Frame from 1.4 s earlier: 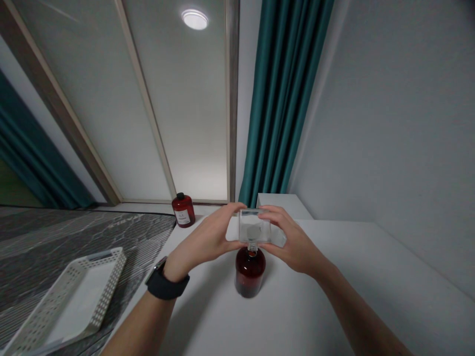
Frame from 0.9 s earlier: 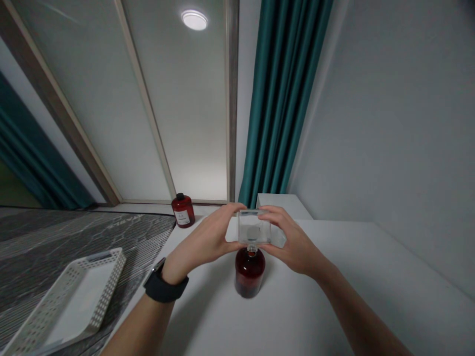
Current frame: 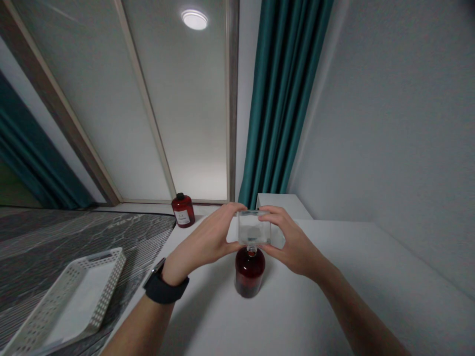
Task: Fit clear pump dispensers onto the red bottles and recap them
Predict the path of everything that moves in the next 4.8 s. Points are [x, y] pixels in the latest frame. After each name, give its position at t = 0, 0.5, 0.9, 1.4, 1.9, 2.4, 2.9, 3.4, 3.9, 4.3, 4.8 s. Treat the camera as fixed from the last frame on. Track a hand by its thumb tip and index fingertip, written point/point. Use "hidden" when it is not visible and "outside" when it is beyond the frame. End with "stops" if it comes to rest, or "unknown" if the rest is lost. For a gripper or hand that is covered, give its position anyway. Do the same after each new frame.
clear square bottle: [254, 228] [255, 229] [255, 229] [255, 229] [255, 229] [255, 230] [255, 232] [255, 234] [254, 228] [244, 223] [219, 245]
left hand: [248, 243]/[249, 212] [249, 243]/[252, 213] [249, 244]/[251, 213] [248, 243]/[251, 214] [248, 242]/[253, 215] [247, 242]/[254, 219] [247, 244]/[253, 221] [247, 244]/[254, 224] [245, 246]/[250, 210] [240, 236]/[237, 204] [213, 239]/[216, 237]
right hand: [261, 242]/[256, 221] [261, 242]/[256, 215] [260, 243]/[255, 207] [262, 244]/[254, 211] [262, 243]/[254, 212] [261, 244]/[253, 214] [261, 244]/[253, 218] [260, 246]/[253, 221] [259, 244]/[254, 209] [271, 225]/[269, 203] [267, 257]/[264, 240]

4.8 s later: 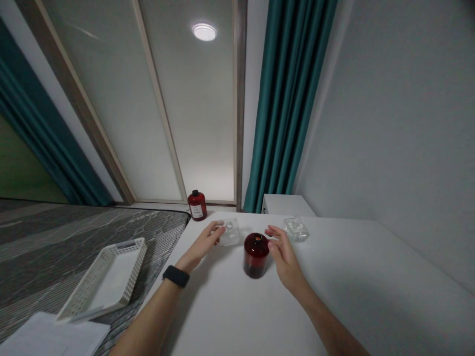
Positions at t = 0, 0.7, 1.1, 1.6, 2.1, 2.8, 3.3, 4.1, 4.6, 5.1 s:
red bottle with white label: [256, 255] [255, 255] [257, 255] [277, 249] [257, 257] [251, 258] stops
black screw cap: [270, 232] [270, 232] [270, 232] [270, 232] [270, 232] [270, 232] [270, 231] [270, 235] [254, 244] [254, 245]
left hand: [225, 227]/[227, 227] [222, 236]/[221, 239] [222, 235]/[220, 243] [217, 233]/[216, 222] [266, 279]/[246, 234] [257, 275]/[250, 239] [257, 277]/[251, 239] [258, 277]/[251, 239] stops
right hand: [270, 241]/[268, 228] [250, 257]/[255, 231] [252, 258]/[259, 229] [271, 247]/[284, 222] [251, 268]/[265, 226] [276, 244]/[268, 233] [268, 241]/[261, 231] [270, 237]/[267, 233] [256, 248]/[252, 246] [256, 249]/[254, 245]

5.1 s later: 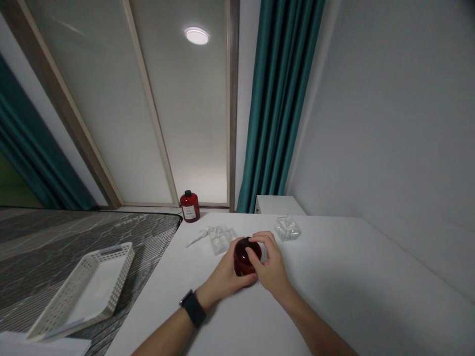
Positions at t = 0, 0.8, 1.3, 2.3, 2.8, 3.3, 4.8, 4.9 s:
red bottle with white label: [247, 257] [247, 258] [247, 258] [247, 257] [247, 257] [247, 257] [258, 264] [258, 264]
black screw cap: [249, 243] [249, 244] [249, 244] [250, 243] [249, 243] [249, 242] [260, 247] [261, 247]
left hand: [256, 276]/[248, 239] [257, 276]/[249, 239] [255, 276]/[249, 239] [257, 276]/[249, 239] [256, 276]/[249, 239] [256, 276]/[248, 239] [243, 249]/[248, 254] [242, 248]/[247, 255]
right hand: [251, 248]/[249, 243] [252, 249]/[249, 239] [251, 248]/[248, 238] [252, 248]/[248, 238] [251, 247]/[246, 237] [250, 248]/[244, 235] [272, 232]/[263, 231] [273, 232]/[264, 232]

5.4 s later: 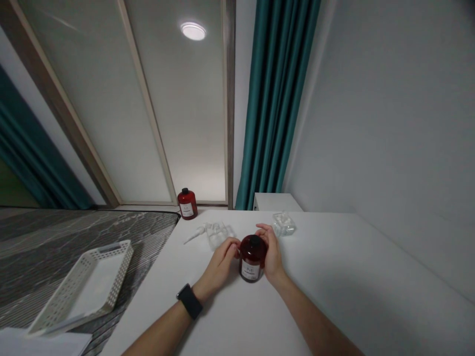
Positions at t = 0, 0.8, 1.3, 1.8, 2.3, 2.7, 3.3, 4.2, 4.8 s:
clear square bottle: [220, 236] [220, 236] [220, 236] [221, 236] [221, 235] [221, 237] [223, 238] [235, 249] [239, 254]
red bottle with white label: [252, 259] [243, 264] [242, 264] [242, 261] [245, 245] [237, 218] [228, 207] stops
black screw cap: [254, 242] [245, 247] [244, 245] [248, 240] [249, 225] [238, 203] [229, 193] stops
left hand: [237, 244]/[242, 250] [229, 242]/[234, 243] [216, 239]/[219, 233] [218, 242]/[217, 225] [219, 243]/[218, 226] [220, 244]/[220, 227] [222, 248]/[222, 230] [233, 260]/[237, 238] [236, 265]/[242, 241]
right hand: [268, 229]/[257, 228] [257, 232]/[248, 235] [243, 248]/[241, 246] [250, 237]/[244, 237] [254, 222]/[249, 223] [241, 202]/[239, 202] [231, 192]/[229, 192] [248, 252]/[243, 227] [248, 255]/[243, 232]

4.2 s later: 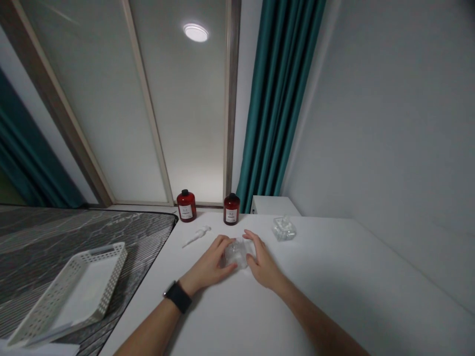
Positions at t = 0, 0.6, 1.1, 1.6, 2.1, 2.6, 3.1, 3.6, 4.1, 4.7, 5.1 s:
clear square bottle: [237, 254] [241, 259] [240, 256] [241, 258] [242, 257] [245, 262] [243, 260] [245, 262] [244, 261] stops
clear pump dispenser with tube: [198, 234] [198, 234] [198, 234] [201, 233] [236, 243] [248, 249] [263, 244] [257, 253] [254, 249] stops
left hand: [234, 265]/[239, 242] [237, 270]/[244, 246] [235, 262]/[239, 241] [200, 239]/[197, 235] [233, 250]/[234, 239] [239, 257]/[242, 246] [237, 270]/[236, 240] [249, 279]/[246, 241] [248, 274]/[242, 245] stops
right hand: [249, 257]/[245, 231] [250, 261]/[245, 236] [247, 265]/[243, 239] [247, 264]/[242, 240] [247, 259]/[246, 238] [255, 246]/[252, 246] [272, 235]/[266, 232] [260, 249]/[254, 241] [252, 251]/[254, 235] stops

